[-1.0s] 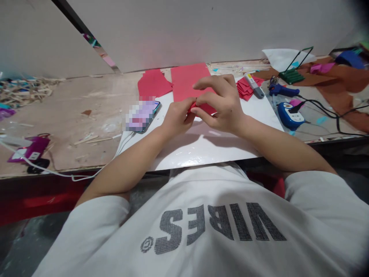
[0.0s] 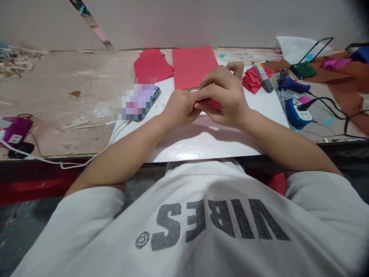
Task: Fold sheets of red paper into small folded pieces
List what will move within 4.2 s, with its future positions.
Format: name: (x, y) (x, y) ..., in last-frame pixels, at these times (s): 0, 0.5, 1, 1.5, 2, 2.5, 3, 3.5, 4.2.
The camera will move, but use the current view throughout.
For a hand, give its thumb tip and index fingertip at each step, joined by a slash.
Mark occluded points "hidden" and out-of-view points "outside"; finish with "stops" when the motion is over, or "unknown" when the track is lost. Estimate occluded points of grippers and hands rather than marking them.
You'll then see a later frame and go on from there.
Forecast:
folded red paper: (209, 104) (207, 86) (209, 84) (197, 87) (202, 89) (208, 89) (208, 92) (211, 94) (206, 104)
left hand: (200, 97)/(195, 103) (195, 79)/(185, 94) (197, 82)/(195, 100) (187, 80)/(200, 83) (201, 124)/(198, 65) (203, 115)/(205, 67) (198, 111)/(204, 68) (201, 111)/(208, 90) (196, 99)/(198, 95)
right hand: (196, 98)/(189, 100) (213, 72)/(221, 63) (202, 78)/(219, 65) (200, 92)/(201, 86) (199, 98)/(198, 68) (203, 89)/(200, 82) (203, 87)/(200, 84) (212, 95)/(205, 85) (215, 101)/(202, 98)

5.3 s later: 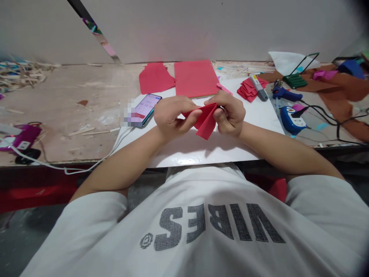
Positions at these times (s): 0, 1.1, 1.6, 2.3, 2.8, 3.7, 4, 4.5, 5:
folded red paper: (205, 119) (205, 122) (205, 123) (207, 120) (212, 110) (211, 107) (211, 108) (209, 109) (206, 114)
left hand: (199, 116)/(200, 111) (200, 114)/(200, 116) (200, 115)/(198, 116) (198, 111)/(200, 114) (199, 115)/(201, 95) (197, 104)/(199, 94) (199, 101)/(202, 95) (199, 100)/(199, 97) (202, 100)/(201, 101)
right hand: (211, 116)/(196, 104) (210, 119)/(204, 108) (206, 106)/(207, 108) (209, 103)/(209, 103) (217, 84)/(219, 91) (223, 91)/(217, 92) (220, 90)/(217, 92) (212, 95)/(211, 94) (207, 100)/(202, 104)

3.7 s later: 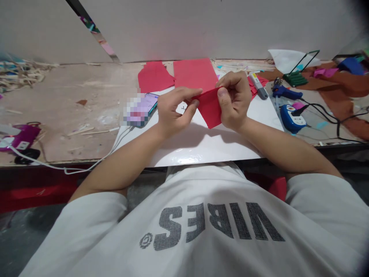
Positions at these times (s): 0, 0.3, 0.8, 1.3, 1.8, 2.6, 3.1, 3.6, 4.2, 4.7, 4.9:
folded red paper: (210, 106) (210, 107) (208, 107) (206, 113) (197, 105) (201, 93) (209, 94) (210, 100) (209, 85) (206, 73) (204, 73)
left hand: (197, 103)/(198, 93) (198, 100)/(201, 93) (198, 99)/(199, 96) (201, 99)/(200, 99) (191, 85)/(187, 90) (183, 75)/(183, 85) (206, 105)/(198, 116) (210, 114)/(198, 125) (209, 102)/(196, 114) (209, 95)/(196, 118) (209, 95)/(196, 117)
right hand: (222, 89)/(216, 91) (219, 89)/(216, 91) (211, 94)/(211, 93) (206, 99)/(201, 103) (198, 98)/(203, 104) (203, 75)/(212, 87) (206, 76)/(218, 85) (204, 86)/(215, 89) (244, 37)/(219, 69) (194, 91)/(195, 115) (196, 86)/(196, 109)

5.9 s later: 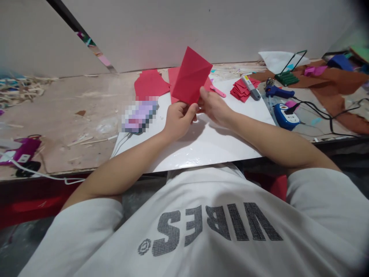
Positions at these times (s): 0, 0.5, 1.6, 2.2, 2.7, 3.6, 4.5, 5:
folded red paper: (191, 76) (195, 83) (194, 87) (192, 90) (194, 96) (182, 81) (183, 96) (191, 101)
left hand: (201, 100)/(194, 117) (203, 107)/(198, 115) (194, 96)/(183, 104) (195, 94)/(187, 110) (182, 85)/(183, 103) (183, 86)/(189, 95) (180, 98)/(173, 83) (191, 94)/(185, 97)
right hand: (195, 79)/(194, 103) (202, 65)/(201, 87) (193, 92)/(206, 97) (188, 92)/(200, 102) (193, 93)/(205, 99) (190, 89)/(195, 113) (191, 90)/(198, 96) (196, 91)/(200, 96)

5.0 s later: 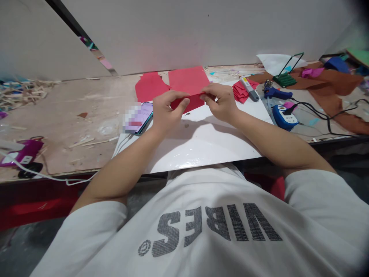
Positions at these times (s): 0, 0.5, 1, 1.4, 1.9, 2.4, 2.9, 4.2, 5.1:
folded red paper: (190, 102) (197, 114) (192, 104) (194, 105) (189, 98) (182, 92) (186, 95) (190, 97) (194, 111)
left hand: (190, 95)/(184, 99) (198, 104)/(187, 114) (189, 93)/(180, 110) (190, 94)/(179, 110) (183, 88)/(175, 107) (171, 77)/(168, 104) (181, 83)/(170, 104) (187, 90)/(183, 107) (189, 96)/(188, 99)
right hand: (196, 93)/(199, 98) (192, 101)/(200, 104) (188, 89)/(201, 98) (193, 78)/(204, 101) (187, 91)/(199, 105) (189, 98)/(196, 110) (189, 104)/(202, 116) (193, 93)/(203, 94) (194, 109)/(194, 101)

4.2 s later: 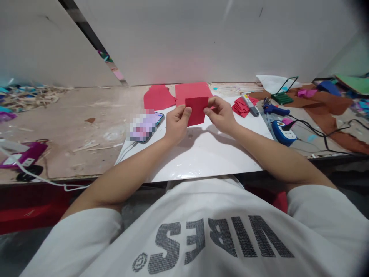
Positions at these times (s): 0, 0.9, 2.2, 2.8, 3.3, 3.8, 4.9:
folded red paper: (197, 110) (198, 123) (201, 114) (201, 123) (200, 120) stops
left hand: (195, 104)/(189, 119) (195, 109)/(194, 112) (205, 119)/(200, 114) (199, 116)/(198, 118) (197, 117)/(198, 118) (197, 118)/(198, 117) (198, 102)/(192, 115)
right hand: (200, 108)/(208, 108) (199, 121)/(199, 114) (208, 106)/(203, 93) (202, 117)/(195, 105) (201, 120)/(195, 105) (202, 120)/(194, 105) (204, 111)/(201, 107)

